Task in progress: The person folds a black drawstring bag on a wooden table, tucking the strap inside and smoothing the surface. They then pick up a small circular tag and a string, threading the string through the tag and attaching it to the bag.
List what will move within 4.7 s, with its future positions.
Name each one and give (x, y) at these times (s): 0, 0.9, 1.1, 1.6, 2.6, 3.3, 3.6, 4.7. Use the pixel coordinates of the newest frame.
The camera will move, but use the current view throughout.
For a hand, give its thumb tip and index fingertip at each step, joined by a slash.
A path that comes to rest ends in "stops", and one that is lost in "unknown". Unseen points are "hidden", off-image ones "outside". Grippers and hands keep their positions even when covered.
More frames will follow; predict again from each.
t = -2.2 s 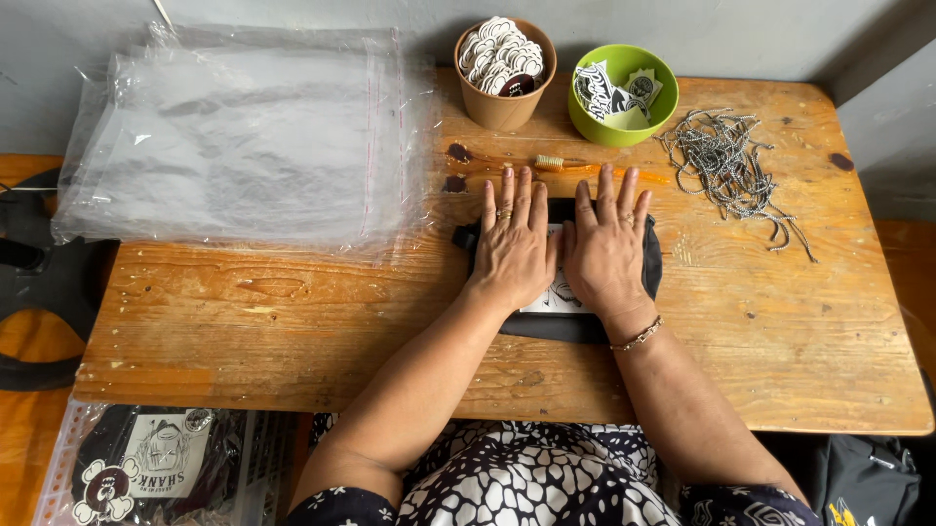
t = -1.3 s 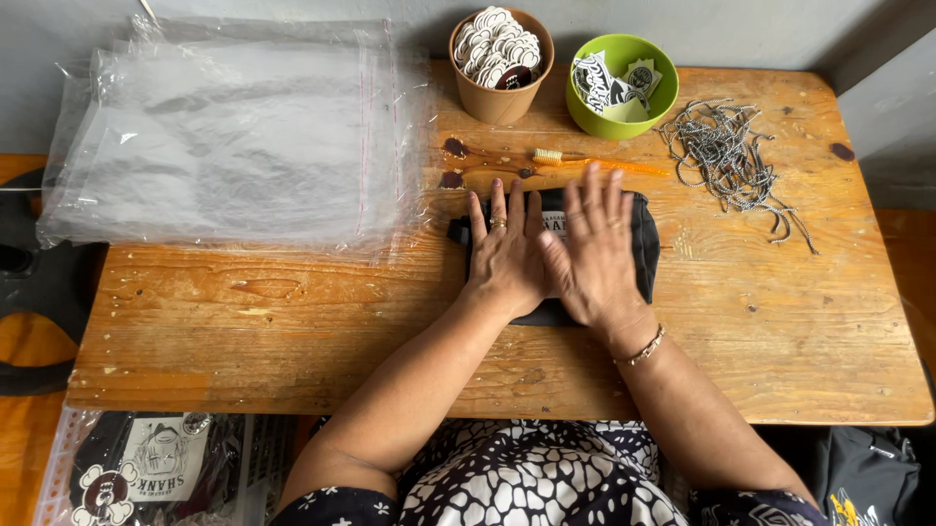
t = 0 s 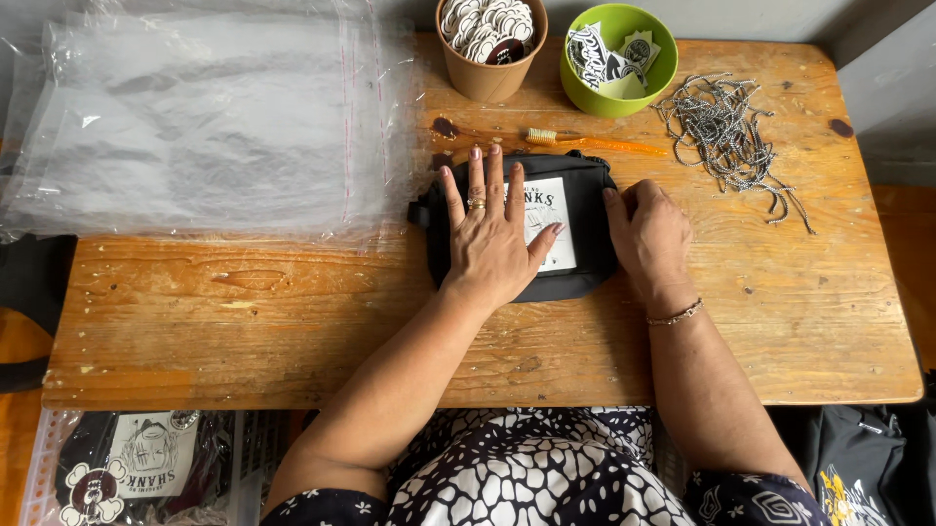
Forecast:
left hand: (560, 226)/(517, 167) (550, 235)/(538, 178) (547, 237)/(536, 184) (559, 236)/(538, 183) (593, 243)/(549, 177) (554, 222)/(496, 171) (557, 219)/(503, 162) (565, 240)/(512, 169)
right hand: (601, 195)/(625, 207) (528, 233)/(547, 183) (533, 235)/(550, 182) (540, 214)/(570, 162) (605, 186)/(618, 159) (603, 191)/(615, 161) (601, 190)/(619, 161) (533, 166)/(529, 158)

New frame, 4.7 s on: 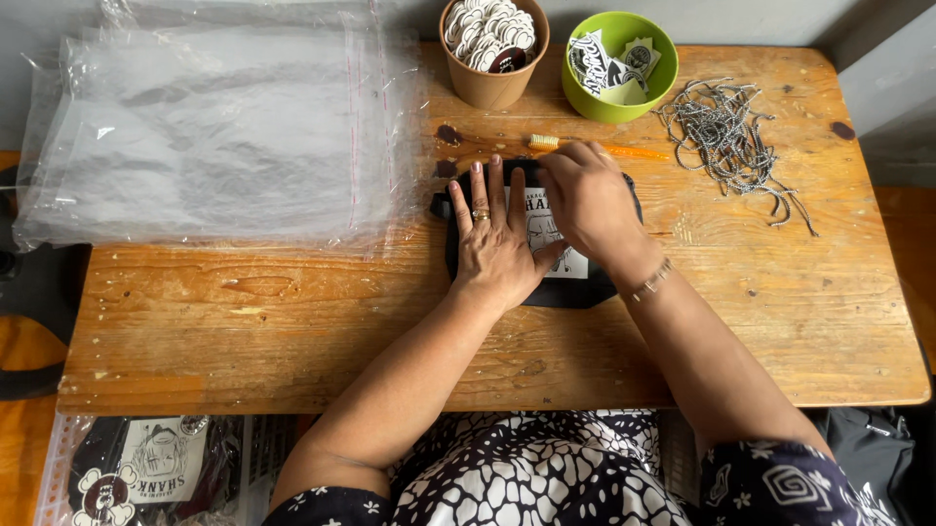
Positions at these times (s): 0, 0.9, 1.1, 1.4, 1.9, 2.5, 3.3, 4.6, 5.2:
left hand: (570, 244)/(517, 174) (566, 242)/(511, 175) (567, 243)/(513, 175) (567, 243)/(513, 172) (566, 243)/(513, 173) (567, 244)/(513, 170) (570, 241)/(518, 180) (526, 218)/(508, 180) (550, 241)/(523, 191)
right hand: (538, 171)/(534, 163) (506, 167)/(518, 161) (509, 160)/(517, 165) (505, 160)/(512, 165) (496, 156)/(511, 177) (457, 132)/(451, 159) (518, 161)/(520, 168) (577, 226)/(632, 176) (610, 209)/(646, 164)

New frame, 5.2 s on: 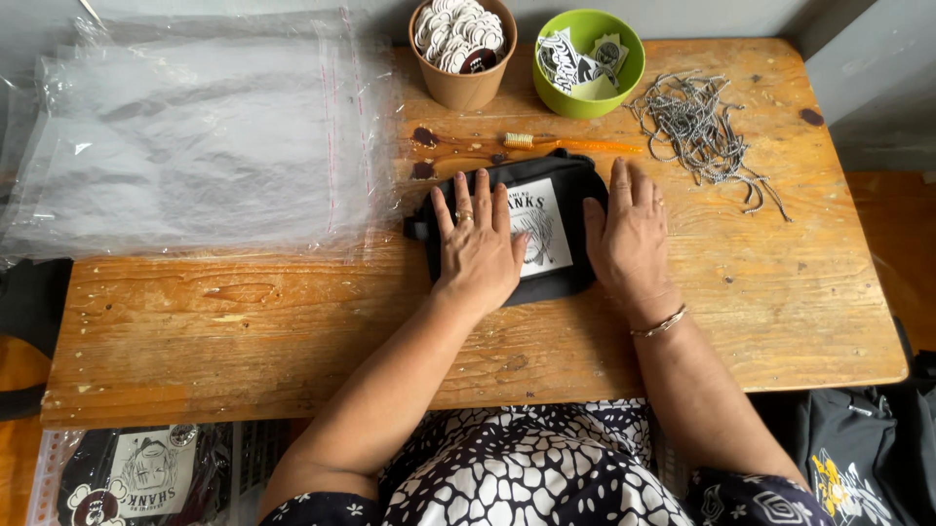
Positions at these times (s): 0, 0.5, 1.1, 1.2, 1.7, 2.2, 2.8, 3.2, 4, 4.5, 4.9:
left hand: (527, 237)/(500, 189) (560, 260)/(543, 198) (524, 222)/(475, 172) (560, 236)/(528, 173) (498, 217)/(456, 172) (479, 192)/(462, 190) (513, 218)/(517, 175) (535, 218)/(517, 179) (523, 218)/(518, 172) (525, 217)/(518, 171) (521, 213)/(511, 168)
right hand: (586, 203)/(619, 157) (587, 186)/(613, 169) (593, 190)/(618, 190) (584, 192)/(608, 191) (579, 196)/(605, 195) (583, 191)/(606, 191) (536, 225)/(571, 172) (527, 230)/(573, 173) (505, 267)/(557, 199) (542, 222)/(589, 168) (564, 214)/(587, 172)

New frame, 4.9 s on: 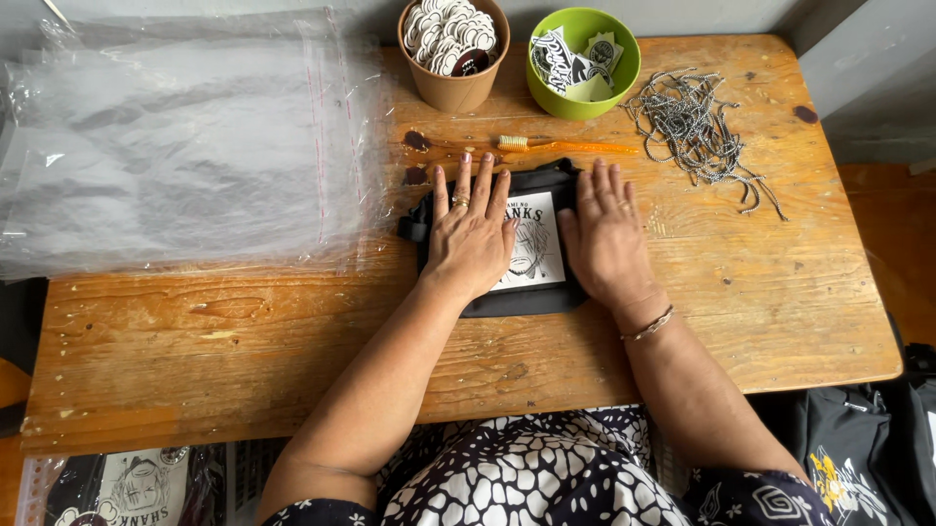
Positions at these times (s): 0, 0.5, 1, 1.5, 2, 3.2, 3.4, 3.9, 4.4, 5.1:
black and white string: hidden (677, 148) (652, 177) (576, 242) (562, 235) (566, 220) (565, 220) (576, 209) (564, 222) hidden
left hand: (516, 217)/(504, 171) (530, 218)/(510, 172) (526, 219)/(508, 182) (564, 249)/(563, 197) (558, 243)/(559, 236) (508, 221)/(506, 221) (507, 220)/(503, 225) (520, 229)/(500, 247) (537, 234)/(515, 215) (538, 234)/(506, 188)
right hand: (560, 216)/(582, 172) (665, 171)/(669, 151) (649, 206)/(659, 206) (572, 235)/(567, 233) (565, 229)/(564, 236) (592, 231)/(591, 226) (596, 230)/(595, 225) (629, 195)/(624, 201) (579, 198)/(573, 189) (550, 198)/(535, 185)

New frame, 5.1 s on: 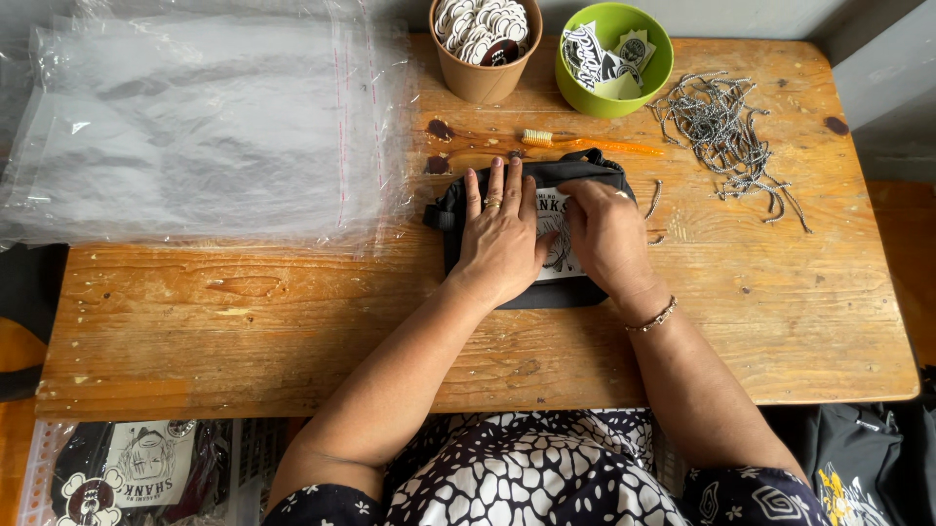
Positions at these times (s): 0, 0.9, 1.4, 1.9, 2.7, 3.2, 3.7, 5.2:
black and white string: hidden (602, 215) (605, 235) (601, 206) (608, 233) (601, 202) (585, 182) (554, 188)
round skull and crossbones tag: hidden hidden (498, 24) (491, 8) (558, 226) (539, 198) (543, 214) (537, 196)
left hand: (559, 232)/(530, 184) (486, 44)/(478, 27) (470, 46)/(476, 32) (490, 0)/(484, 3) (548, 216)/(546, 200) (532, 175)/(530, 173) (541, 199)/(543, 192) (540, 190)/(545, 177)
right hand: (574, 197)/(559, 183) (547, 91)/(535, 86) (519, 34)/(516, 13) (527, 11)/outside (551, 200)/(552, 187) (623, 156)/(628, 162) (588, 183)/(593, 177) (560, 188)/(564, 195)

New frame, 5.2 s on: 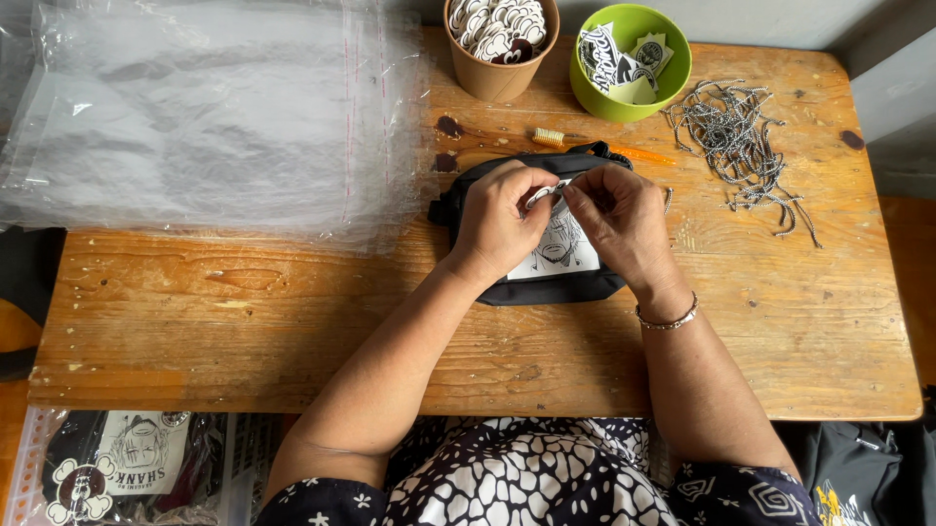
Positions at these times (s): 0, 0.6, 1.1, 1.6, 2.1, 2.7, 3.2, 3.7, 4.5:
black and white string: (563, 190) (563, 190) (560, 191) (560, 187) (551, 195) (554, 194) (556, 187) (557, 180) (577, 175)
round skull and crossbones tag: (546, 197) (547, 195) (543, 198) (550, 196) (548, 212) (559, 192) (563, 184) (561, 183) (555, 201)
right hand: (570, 191)/(573, 197) (569, 188)/(571, 195) (564, 187)/(571, 188) (559, 187)/(561, 183) (553, 190)/(555, 185) (559, 185)/(557, 185) (562, 184)/(560, 185) (565, 182)/(562, 189) (570, 181)/(570, 191)

